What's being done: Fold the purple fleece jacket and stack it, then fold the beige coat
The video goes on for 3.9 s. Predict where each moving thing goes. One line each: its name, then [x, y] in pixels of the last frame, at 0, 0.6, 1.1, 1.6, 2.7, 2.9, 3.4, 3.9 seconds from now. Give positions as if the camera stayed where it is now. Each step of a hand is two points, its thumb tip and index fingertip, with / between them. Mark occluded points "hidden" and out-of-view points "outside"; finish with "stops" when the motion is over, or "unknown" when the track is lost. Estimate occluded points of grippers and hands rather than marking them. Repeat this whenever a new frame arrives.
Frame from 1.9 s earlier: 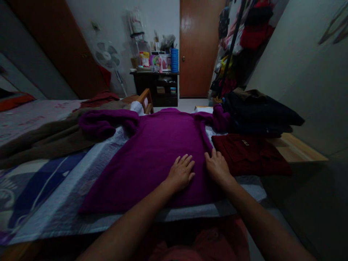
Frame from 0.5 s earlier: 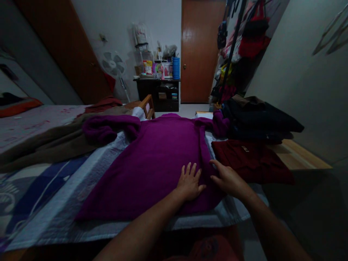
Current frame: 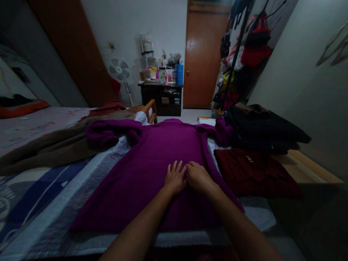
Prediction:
purple fleece jacket: [162, 164] [163, 161] [163, 160] [163, 160] [165, 159] [164, 159] [160, 159] [158, 157]
left hand: [187, 178]/[187, 166] [169, 163]/[164, 155] [182, 164]/[179, 156] [181, 165]/[179, 157] [173, 144]/[172, 139] [167, 141]/[166, 136] [125, 132]/[122, 128] [154, 157]/[148, 148]
right hand: [188, 173]/[186, 168] [184, 167]/[189, 159] [207, 139]/[209, 132] [218, 132]/[219, 129] [211, 176]/[206, 167] [212, 180]/[203, 166] [194, 183]/[188, 165] [197, 203]/[193, 186]

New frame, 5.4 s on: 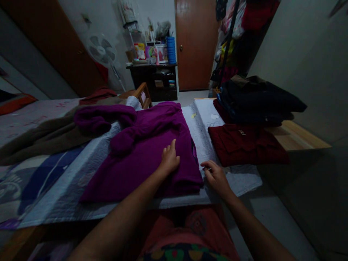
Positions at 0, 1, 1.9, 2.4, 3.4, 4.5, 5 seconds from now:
left hand: [181, 157]/[178, 141] [197, 169]/[190, 167] [191, 168]/[190, 168] [193, 170]/[191, 168] [189, 162]/[190, 165] [192, 167]/[191, 162] [193, 165]/[194, 164]
right hand: [206, 171]/[200, 168] [197, 164]/[196, 165] [196, 165]/[193, 164] stops

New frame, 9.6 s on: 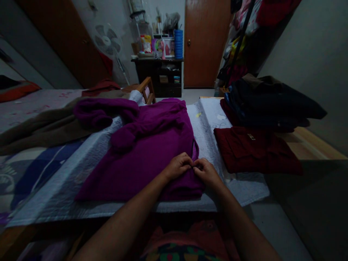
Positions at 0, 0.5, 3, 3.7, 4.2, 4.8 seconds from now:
right hand: [195, 168]/[192, 167] [198, 169]/[199, 171] [200, 159]/[198, 161] [201, 159]/[198, 159] [200, 150]/[198, 152] [198, 137]/[196, 138]

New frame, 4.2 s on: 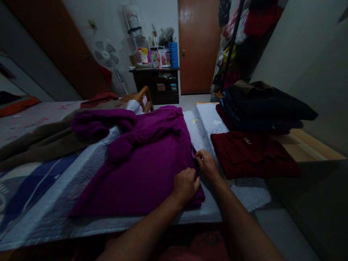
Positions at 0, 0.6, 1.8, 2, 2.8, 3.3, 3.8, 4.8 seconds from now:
left hand: [197, 178]/[195, 178] [197, 179]/[195, 179] [185, 179]/[176, 161] [183, 177]/[175, 161] [178, 187]/[183, 173] [185, 151]/[187, 142] [183, 152]/[188, 143] [182, 147]/[182, 137]
right hand: [197, 157]/[195, 159] [195, 143]/[193, 145] [197, 182]/[198, 170] [199, 203]/[200, 176] [205, 201]/[197, 192] [197, 202]/[187, 194] [193, 152]/[188, 147] [192, 151]/[190, 146]

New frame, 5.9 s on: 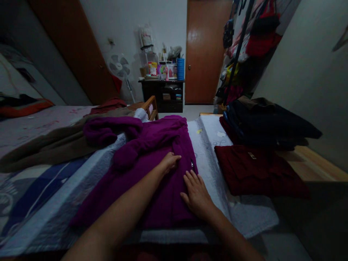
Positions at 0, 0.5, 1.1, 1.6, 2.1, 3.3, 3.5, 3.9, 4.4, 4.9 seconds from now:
left hand: [183, 156]/[179, 156] [178, 170]/[175, 158] [180, 195]/[182, 181] [176, 193]/[181, 183] [175, 197]/[186, 184] [168, 146]/[169, 138] [167, 146]/[169, 141] stops
right hand: [181, 194]/[182, 177] [182, 219]/[179, 197] [203, 223]/[197, 203] [202, 223]/[190, 214] [192, 177]/[187, 172] [171, 143]/[174, 137] [175, 136]/[176, 136] [177, 129]/[178, 125] [185, 122]/[183, 118] [185, 121]/[184, 120]

